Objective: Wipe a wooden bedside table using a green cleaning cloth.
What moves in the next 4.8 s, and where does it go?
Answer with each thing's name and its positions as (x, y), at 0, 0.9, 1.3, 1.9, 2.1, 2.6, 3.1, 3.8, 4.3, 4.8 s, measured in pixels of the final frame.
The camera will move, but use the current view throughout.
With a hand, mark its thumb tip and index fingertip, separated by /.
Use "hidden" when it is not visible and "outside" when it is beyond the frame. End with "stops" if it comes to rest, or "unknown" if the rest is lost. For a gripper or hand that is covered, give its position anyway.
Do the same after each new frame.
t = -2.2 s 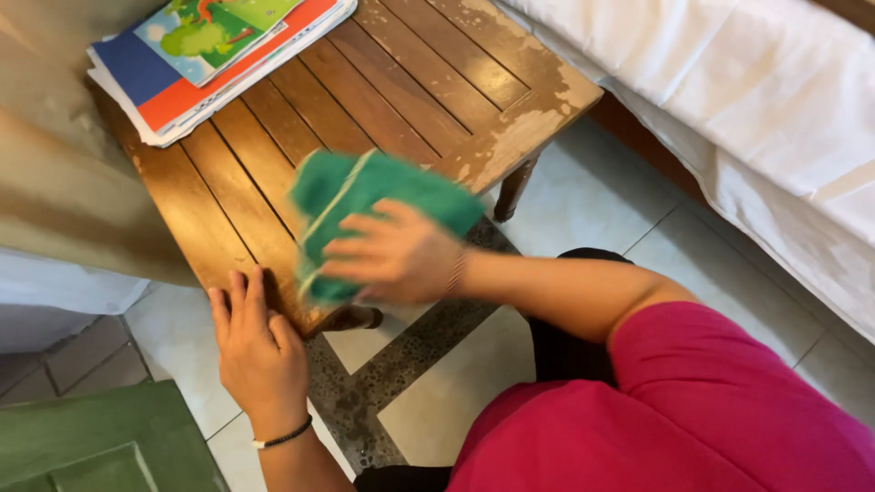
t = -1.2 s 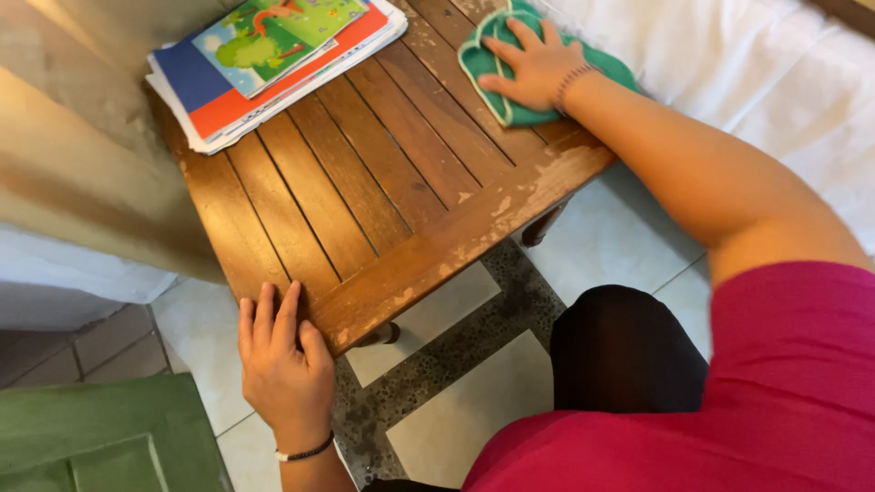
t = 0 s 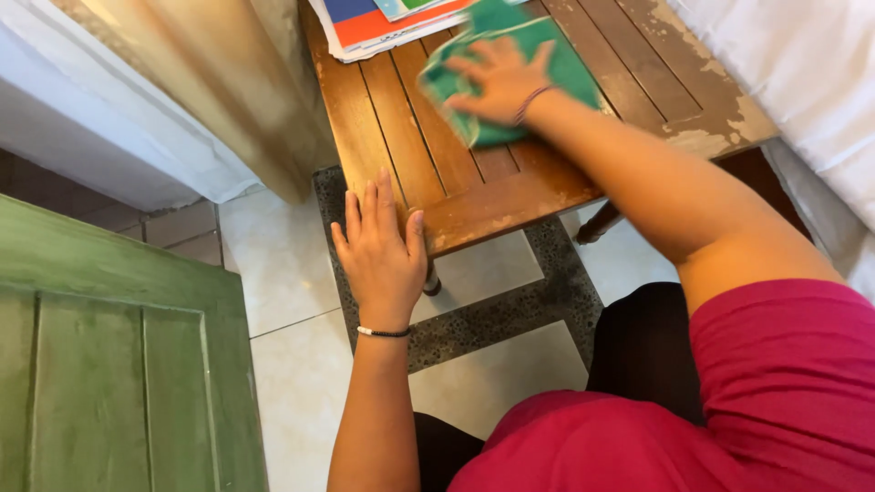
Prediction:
green cleaning cloth: (506, 75) (641, 16) (674, 67) (449, 197) (556, 161) (661, 131) (649, 36) (727, 116) (668, 137) (520, 184)
left hand: (420, 214)/(381, 169) (434, 214)/(399, 180) (432, 214)/(398, 183) (405, 208)/(379, 173) (407, 208)/(375, 173) (421, 211)/(397, 182) (424, 218)/(401, 190) (424, 208)/(403, 180) stops
right hand: (449, 108)/(450, 61) (586, 19)/outside (637, 74)/(654, 26) (418, 276)/(403, 237) (509, 210)/(496, 165) (602, 169)/(594, 127) (601, 27)/outside (670, 150)/(709, 118) (632, 156)/(640, 131) (478, 245)/(465, 182)

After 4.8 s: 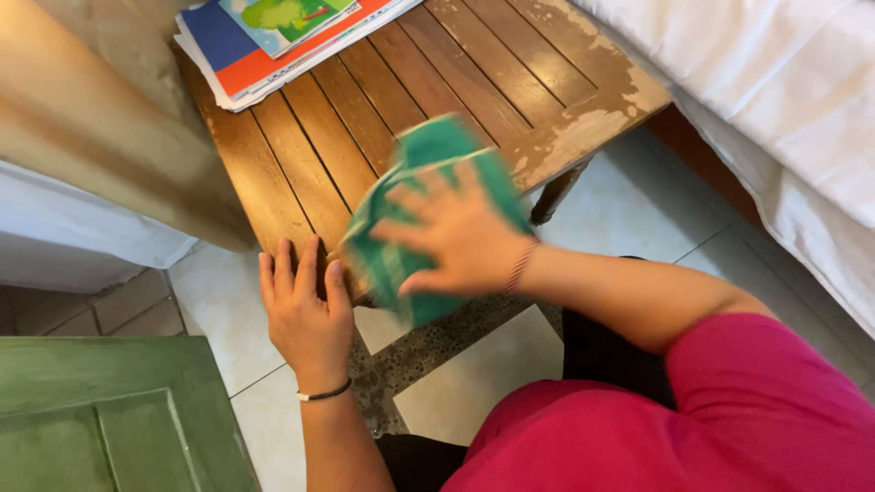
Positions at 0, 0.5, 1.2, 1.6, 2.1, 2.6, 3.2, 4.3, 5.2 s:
green cleaning cloth: (435, 219) (537, 32) (517, 16) (434, 126) (386, 216) (282, 165) (294, 227) (405, 232) (289, 186)
left hand: (337, 262)/(315, 239) (330, 267)/(312, 246) (328, 266)/(311, 246) (342, 263)/(293, 233) (462, 244)/(390, 166) (303, 150)/(231, 147) (307, 232)/(285, 198) (463, 259)/(456, 213) (317, 186)/(286, 158)
right hand: (405, 292)/(377, 229) (483, 43)/(489, 3) (474, 25)/outside (392, 168)/(380, 118) (490, 111)/(462, 83) (550, 103)/(538, 57) (545, 101)/(535, 58) (545, 104)/(539, 66) (539, 105)/(528, 63)

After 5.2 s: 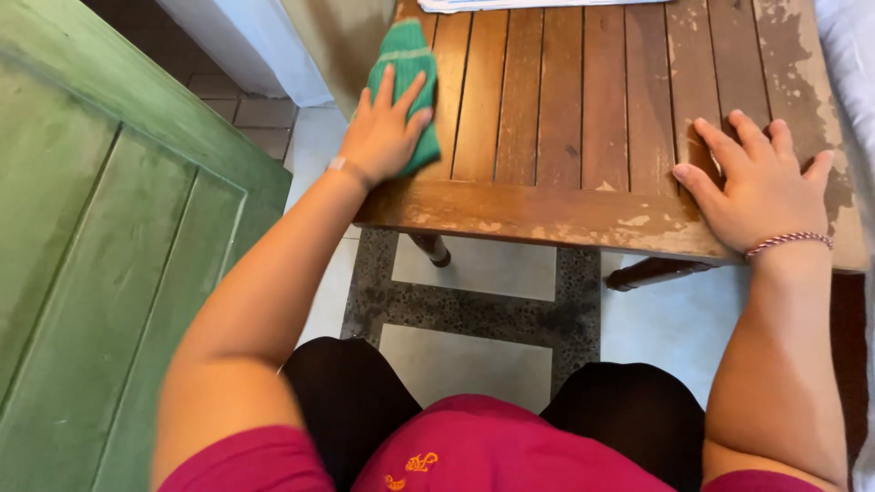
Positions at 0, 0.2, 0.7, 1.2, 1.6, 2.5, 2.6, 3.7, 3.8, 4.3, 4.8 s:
green cleaning cloth: (405, 96) (405, 101) (637, 146) (414, 79) (569, 167) (469, 102) (628, 50) (427, 167) (409, 163) (734, 158) (717, 50)
left hand: (426, 111)/(420, 71) (427, 124)/(422, 84) (695, 202)/(709, 152) (432, 79)/(406, 48) (628, 239)/(646, 181) (381, 176)/(376, 137) (381, 175)/(379, 139) (367, 161)/(362, 114) (356, 159)/(343, 106) (420, 188)/(403, 137) (416, 189)/(399, 143)
right hand: (681, 171)/(705, 124) (678, 169)/(703, 123) (733, 143)/(784, 86) (697, 154)/(732, 104) (705, 145)/(735, 104) (423, 139)/(443, 80) (550, 72)/(587, 30) (369, 235)/(363, 187) (354, 238)/(348, 193) (679, 178)/(726, 126) (692, 49)/(745, 11)

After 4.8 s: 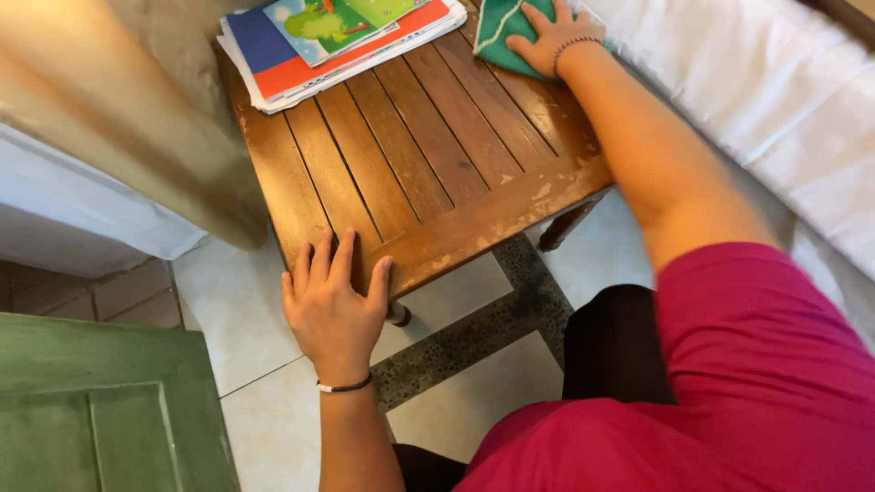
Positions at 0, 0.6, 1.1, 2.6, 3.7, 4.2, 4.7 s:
green cleaning cloth: (526, 34) (539, 48) (540, 51) hidden (549, 156) (586, 97) (544, 53)
left hand: (387, 259)/(347, 229) (385, 250)/(347, 224) (384, 256)/(342, 226) (376, 254)/(342, 226) (375, 238)/(334, 210) (379, 242)/(338, 210) (382, 243)/(336, 215)
right hand: (511, 41)/(527, 0) (526, 66)/(536, 19) (530, 61)/(546, 17) unknown

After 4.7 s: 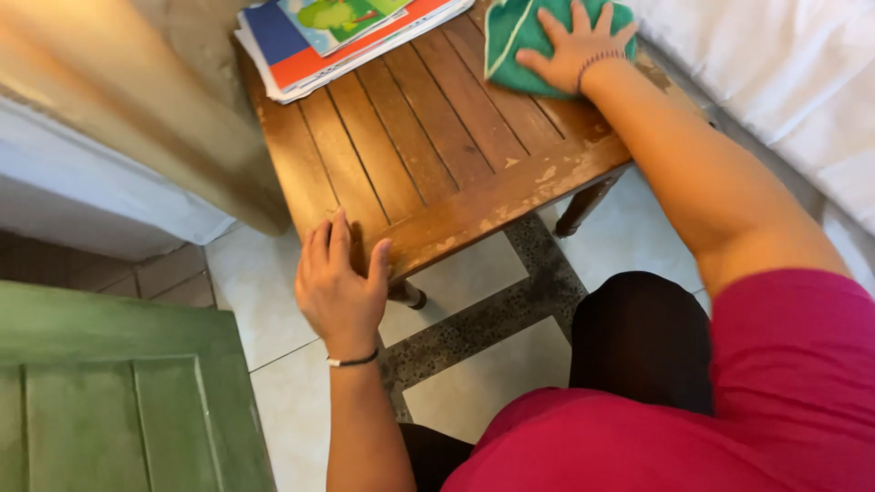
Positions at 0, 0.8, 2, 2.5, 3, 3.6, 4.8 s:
green cleaning cloth: (554, 44) (321, 175) (416, 214) (352, 236) (310, 131) (522, 125) (509, 63)
left hand: (384, 240)/(339, 212) (387, 162)/(327, 135) (486, 231)/(471, 190) (417, 226)/(389, 196) (321, 122)/(276, 105) (573, 145)/(554, 94) (406, 240)/(371, 196)
right hand: (517, 63)/(539, 11) (574, 139)/(564, 98) (580, 132)/(576, 89) (579, 131)/(577, 90) (575, 130)/(576, 95) (599, 107)/(589, 74) (465, 111)/(459, 67)

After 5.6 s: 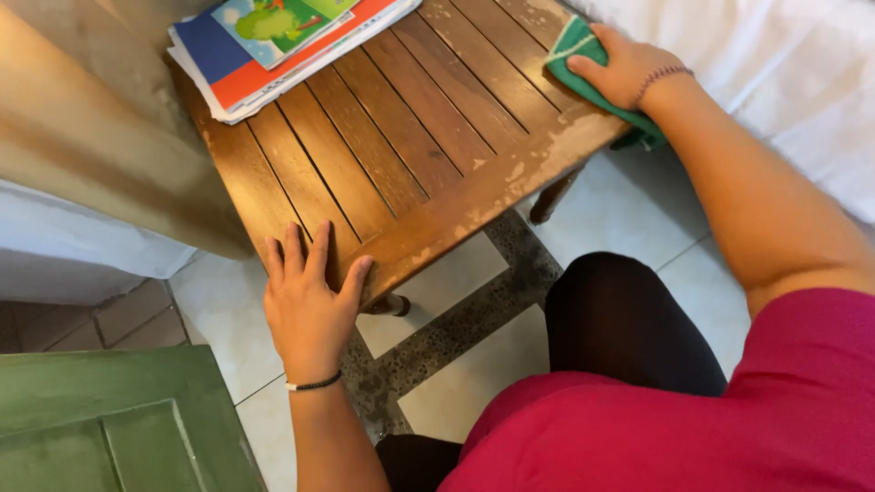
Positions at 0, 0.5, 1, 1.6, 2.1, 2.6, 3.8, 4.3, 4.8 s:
green cleaning cloth: (599, 79) (529, 136) (620, 89) (572, 57) (533, 33) (514, 153) (580, 32) (617, 76) (505, 217)
left hand: (366, 259)/(325, 222) (364, 255)/(324, 220) (362, 254)/(321, 219) (364, 259)/(324, 222) (367, 265)/(324, 230) (349, 246)/(316, 216) (349, 248)/(310, 220) (353, 242)/(313, 215) (356, 238)/(318, 211)
right hand: (571, 62)/(592, 22) (478, 222)/(478, 181) (555, 143)/(559, 124) (495, 95)/(494, 43) (500, 36)/outside (469, 206)/(444, 174) (516, 55)/(513, 8) (579, 56)/(588, 8) (493, 230)/(519, 180)

